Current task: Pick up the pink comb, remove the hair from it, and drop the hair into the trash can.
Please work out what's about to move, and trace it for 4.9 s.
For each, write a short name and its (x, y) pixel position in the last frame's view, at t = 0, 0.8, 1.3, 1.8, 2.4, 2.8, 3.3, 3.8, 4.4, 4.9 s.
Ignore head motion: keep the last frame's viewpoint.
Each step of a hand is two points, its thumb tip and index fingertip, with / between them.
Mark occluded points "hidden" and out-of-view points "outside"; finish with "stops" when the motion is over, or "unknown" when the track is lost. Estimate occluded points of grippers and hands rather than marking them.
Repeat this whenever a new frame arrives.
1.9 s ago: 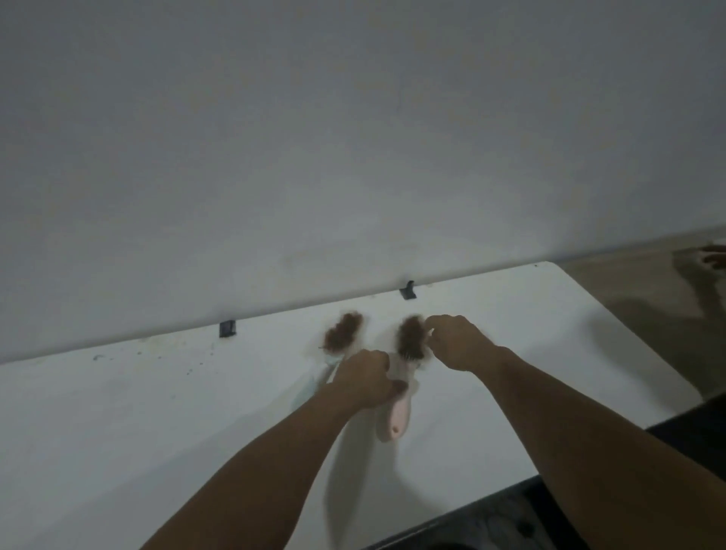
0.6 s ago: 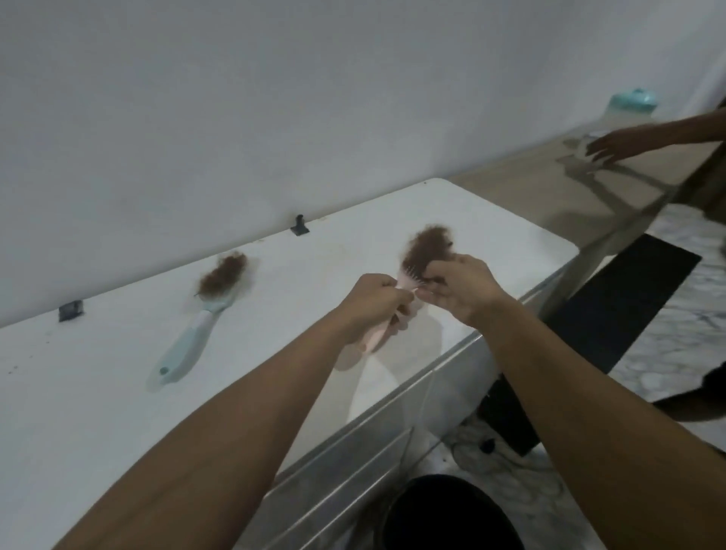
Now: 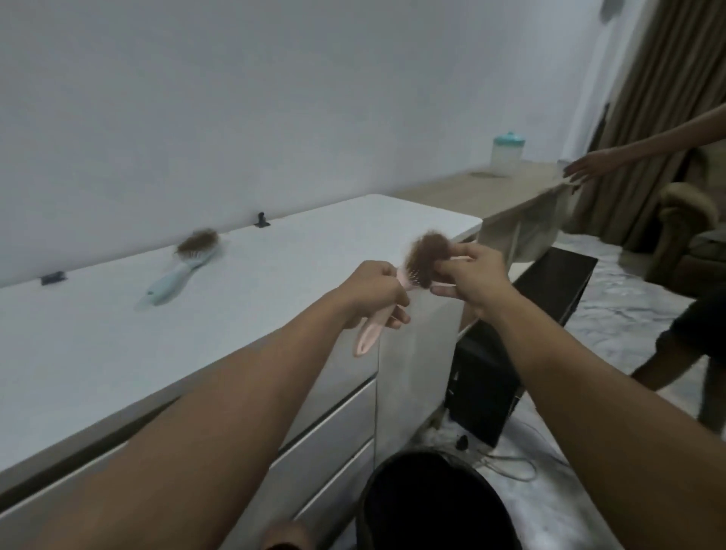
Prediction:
pink comb: (402, 286) (423, 459) (417, 500) (425, 516) (426, 512) (422, 509) (422, 502) (421, 504) (417, 508) (413, 507)
larger brown hair clump: (428, 256) (434, 444) (430, 497) (440, 525) (441, 522) (444, 519) (441, 513) (438, 519) (436, 523) (435, 517)
left hand: (401, 303)/(400, 291) (430, 450)/(410, 477) (434, 502)/(404, 523) (432, 522)/(408, 547) (432, 516)/(409, 544) (423, 511)/(405, 542) (426, 508)/(408, 532) (424, 512)/(407, 538) (414, 520)/(405, 541) (415, 510)/(408, 533)
right hand: (434, 265)/(439, 254) (448, 439)/(454, 428) (445, 491)/(438, 484) (445, 511)/(445, 491) (449, 512)/(450, 488) (473, 512)/(468, 502) (434, 539)/(446, 477) (457, 513)/(451, 504) (459, 515)/(452, 510) (424, 540)/(427, 497)

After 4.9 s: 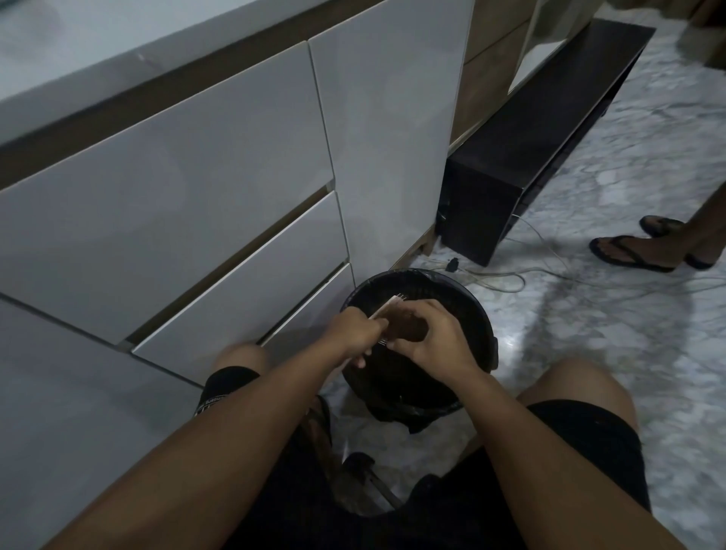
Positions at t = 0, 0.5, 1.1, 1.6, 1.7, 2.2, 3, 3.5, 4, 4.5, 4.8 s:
pink comb: (378, 318) (374, 324) (382, 317) (380, 310) (382, 309) (384, 312) (388, 315) (386, 316) (391, 319) (381, 312) (395, 318)
larger brown hair clump: (403, 324) (400, 325) (403, 324) (408, 320) (411, 319) (411, 319) (412, 334) (407, 342) (410, 350) (402, 346) (407, 353)
left hand: (382, 320)/(375, 341) (373, 320)/(370, 345) (387, 317)/(382, 340) (383, 313)/(379, 334) (387, 312)/(382, 334) (385, 314)/(377, 336) (386, 321)/(387, 338) (378, 329)/(385, 336) (384, 327)/(391, 333) (370, 323)/(378, 336) (387, 326)/(392, 337)
right hand: (390, 345)/(395, 307) (419, 325)/(413, 322) (405, 337)/(408, 329) (417, 332)/(416, 314) (406, 335)/(415, 307) (419, 322)/(423, 323) (417, 324)/(419, 319) (400, 335)/(399, 330) (398, 321)/(414, 291) (410, 328)/(406, 322) (395, 325)/(429, 293)

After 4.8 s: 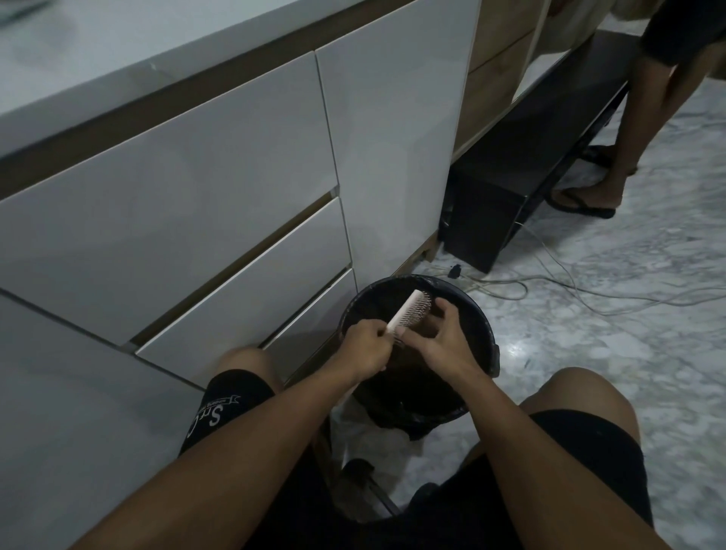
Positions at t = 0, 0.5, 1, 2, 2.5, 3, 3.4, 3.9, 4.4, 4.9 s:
left hand: (389, 332)/(394, 343) (383, 332)/(388, 342) (383, 338)/(389, 349) (383, 340)/(392, 348) (383, 335)/(391, 342) (383, 338)/(389, 349) (377, 333)/(383, 344) (383, 334)/(388, 346) (373, 329)/(376, 336) (382, 336)/(387, 345)
right hand: (397, 331)/(432, 300) (410, 332)/(416, 309) (411, 321)/(432, 295) (425, 329)/(423, 320) (421, 321)/(430, 309) (419, 331)/(418, 323) (417, 330)/(412, 324) (412, 322)/(429, 310) (422, 331)/(418, 330) (417, 330)/(428, 322)

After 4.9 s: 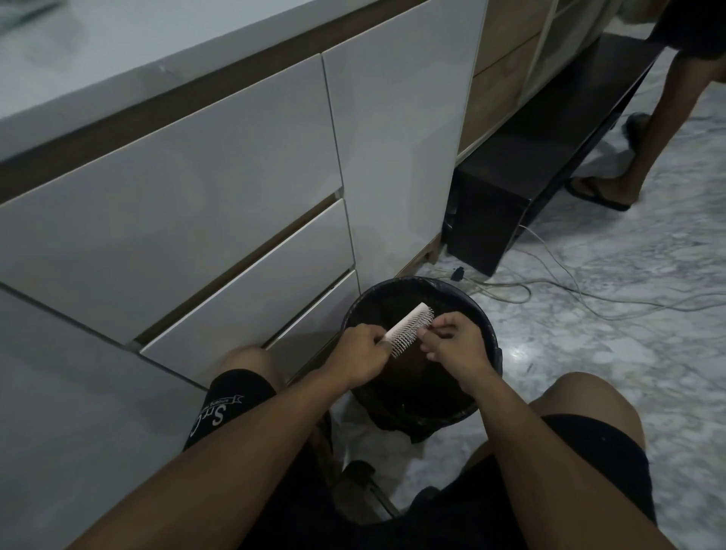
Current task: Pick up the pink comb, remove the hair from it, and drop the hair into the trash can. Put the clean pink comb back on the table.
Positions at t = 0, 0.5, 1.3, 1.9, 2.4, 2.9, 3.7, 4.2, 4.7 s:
pink comb: (399, 335) (404, 330) (402, 326) (390, 319) (387, 316) (382, 303) (292, 95) outside outside
left hand: (385, 338)/(390, 347) (389, 334)/(393, 340) (389, 331)/(391, 336) (376, 321)/(376, 328) (372, 326)/(376, 336) (361, 315)/(366, 324) (280, 132)/(286, 134) outside outside
right hand: (420, 333)/(431, 325) (413, 347)/(410, 335) (418, 336)/(442, 304) (431, 324)/(418, 333) (417, 311)/(426, 289) (425, 259)/(419, 267) (378, 40)/(366, 5) outside outside

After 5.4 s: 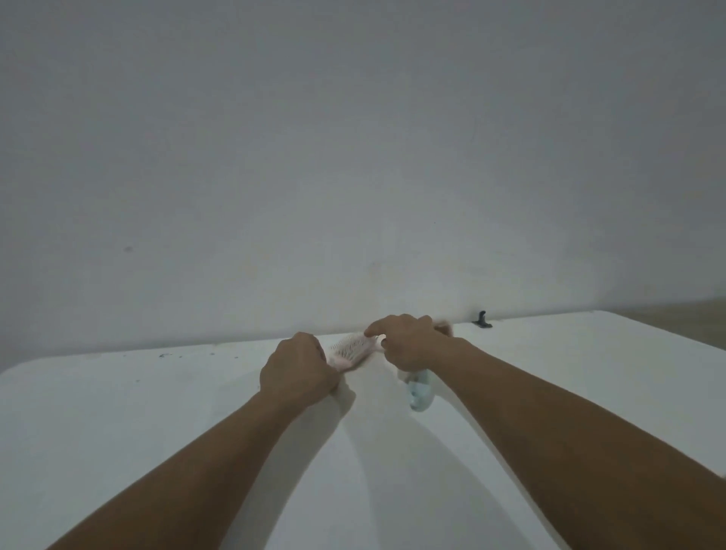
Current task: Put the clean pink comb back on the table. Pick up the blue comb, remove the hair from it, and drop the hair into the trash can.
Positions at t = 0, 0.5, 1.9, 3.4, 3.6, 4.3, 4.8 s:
pink comb: (340, 361) (329, 374) (329, 374) hidden hidden hidden hidden
light blue comb: (421, 386) (428, 369) outside outside outside outside outside
smaller brown hair clump: (442, 329) (434, 340) outside outside outside outside outside
left hand: (339, 365)/(322, 367) (433, 369)/(410, 368) outside outside outside outside outside
right hand: (386, 339)/(364, 329) (448, 335)/(431, 334) outside outside outside outside outside

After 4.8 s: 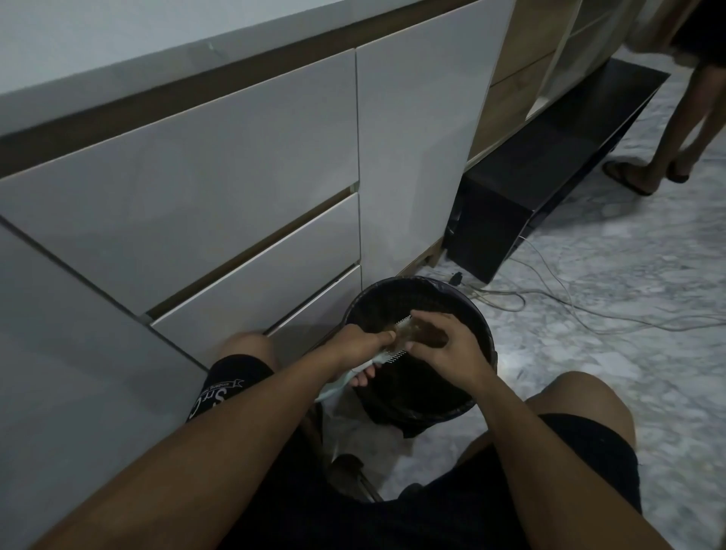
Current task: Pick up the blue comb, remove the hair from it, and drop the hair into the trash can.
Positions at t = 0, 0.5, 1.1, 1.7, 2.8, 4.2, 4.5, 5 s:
light blue comb: (378, 357) (374, 355) (376, 355) (386, 360) (384, 356) (380, 349) (384, 343) (385, 321)
smaller brown hair clump: (412, 336) (406, 336) (394, 337) (404, 353) (411, 341) (409, 336) stops
left hand: (392, 332)/(378, 367) (385, 335)/(376, 369) (383, 337)/(379, 365) (393, 360)/(380, 371) (397, 345)/(382, 365) (397, 332)/(384, 356) (397, 328)/(383, 348) (394, 321)/(381, 346)
right hand: (407, 348)/(408, 316) (423, 344)/(423, 323) (441, 325)/(437, 324) (410, 351)/(393, 335) (432, 332)/(424, 333) (415, 338)/(413, 330) (416, 338)/(414, 329) (414, 351)/(409, 350)

